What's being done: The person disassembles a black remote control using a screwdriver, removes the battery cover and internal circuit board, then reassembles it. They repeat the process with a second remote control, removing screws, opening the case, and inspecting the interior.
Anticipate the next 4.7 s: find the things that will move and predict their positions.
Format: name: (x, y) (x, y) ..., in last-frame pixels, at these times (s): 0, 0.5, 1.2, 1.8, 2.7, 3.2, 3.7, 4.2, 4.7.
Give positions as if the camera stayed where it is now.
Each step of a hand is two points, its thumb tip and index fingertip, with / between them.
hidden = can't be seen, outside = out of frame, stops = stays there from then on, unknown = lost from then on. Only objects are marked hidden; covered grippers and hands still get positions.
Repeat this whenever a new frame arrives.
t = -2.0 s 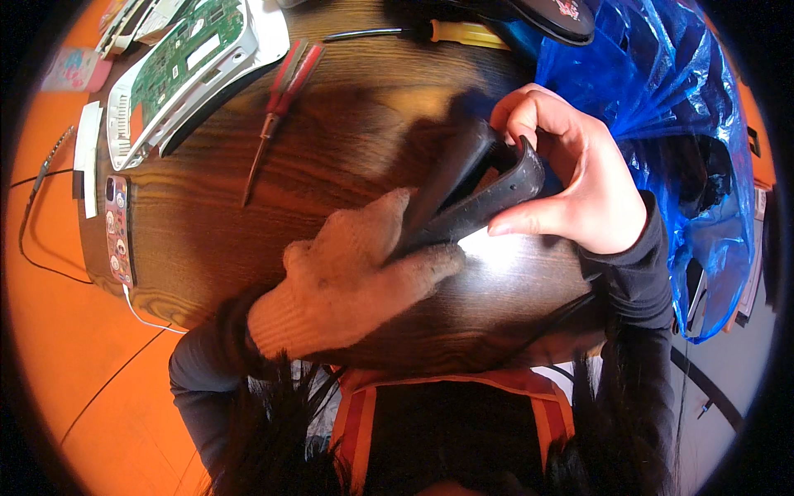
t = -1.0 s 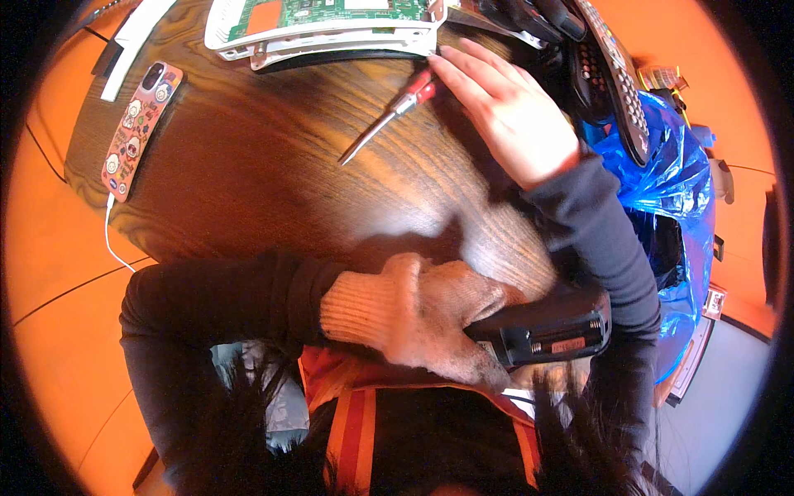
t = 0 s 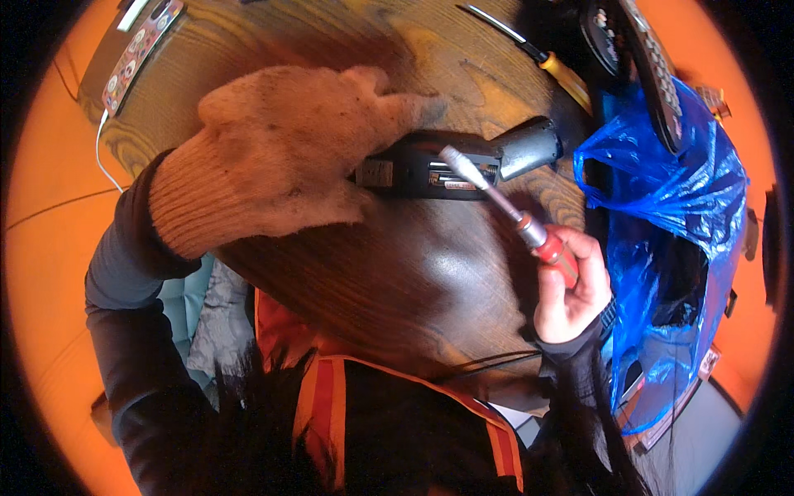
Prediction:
black remote control: (387, 171) (386, 145) (380, 166) (392, 184) (350, 160) (349, 164) (365, 175) (467, 52) (466, 135)
red-handled flathead screwdriver: (527, 227) (520, 221) (569, 222) (543, 221) (534, 242) (521, 241) (504, 244) (598, 265) (575, 253)
left hand: (355, 197)/(428, 106) (368, 183)/(407, 86) (359, 204)/(405, 101) (358, 219)/(416, 116) (332, 186)/(345, 120) (320, 187)/(350, 107) (304, 174)/(360, 123) (434, 53)/(501, 1) (436, 147)/(513, 64)
right hand: (530, 262)/(546, 228) (532, 263)/(549, 225) (582, 264)/(576, 232) (567, 262)/(570, 219) (554, 283)/(553, 237) (531, 280)/(542, 231) (510, 286)/(521, 236) (558, 295)/(593, 251) (560, 304)/(569, 248)

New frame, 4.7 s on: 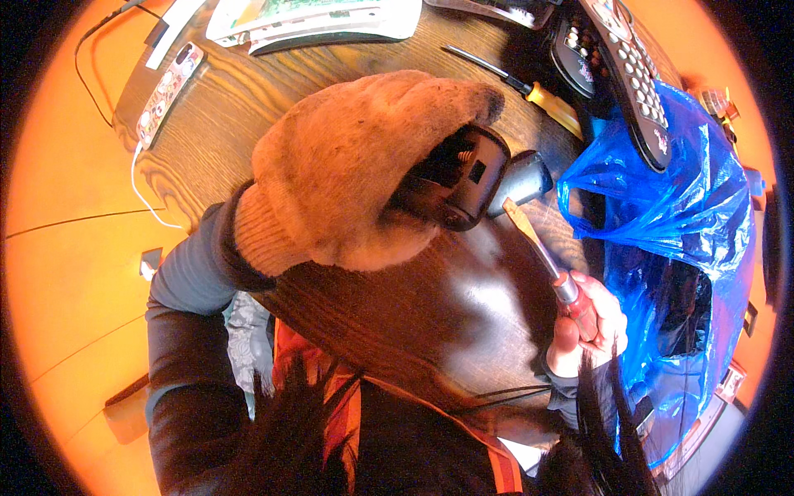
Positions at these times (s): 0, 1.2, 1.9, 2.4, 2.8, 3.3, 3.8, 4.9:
black remote control: (440, 176) (408, 198) (410, 199) (420, 225) (421, 239) (384, 266) (452, 209) (484, 218)
red-handled flathead screwdriver: (562, 284) (524, 259) (518, 257) (522, 272) (515, 282) (545, 269) (575, 254) (646, 286)
left hand: (416, 189)/(479, 102) (394, 196)/(426, 142) (392, 196)/(413, 142) (392, 219)/(429, 165) (376, 227)/(417, 176) (443, 266)/(454, 248) (447, 196)/(512, 136) (496, 299)/(521, 282)
right hand: (549, 336)/(567, 279) (528, 301)/(543, 254) (529, 294)/(536, 253) (537, 301)/(527, 267) (523, 305)/(513, 270) (494, 351)/(476, 314) (560, 285)/(572, 228) (562, 317)/(591, 283)

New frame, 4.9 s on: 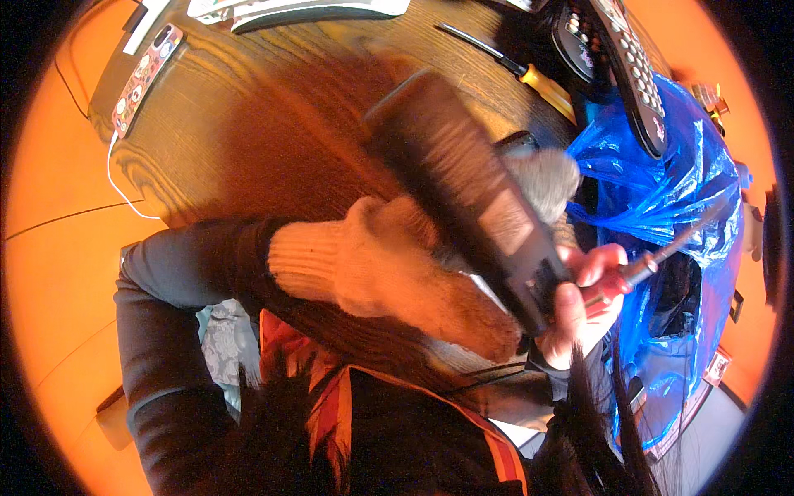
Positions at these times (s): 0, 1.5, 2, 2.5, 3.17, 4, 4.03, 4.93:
black remote control: (478, 198) (419, 122) (408, 115) (413, 135) (435, 146) (496, 183) (498, 179) (421, 139)
red-handled flathead screwdriver: (640, 268) (534, 267) (562, 257) (550, 255) (551, 254) (589, 244) (588, 244) (574, 248)
left hand: (495, 280)/(516, 263) (292, 33)/(436, 57) (290, 9)/(493, 63) (378, 28)/(485, 97) (390, 40)/(488, 114) (477, 186)/(473, 179) (477, 177)/(478, 175) (370, 37)/(483, 82)
right hand: (560, 298)/(585, 265) (521, 294)/(542, 254) (559, 266)/(557, 244) (545, 273)/(549, 241) (544, 272)/(549, 239) (578, 262)/(590, 236) (577, 263)/(588, 236) (569, 261)/(572, 236)

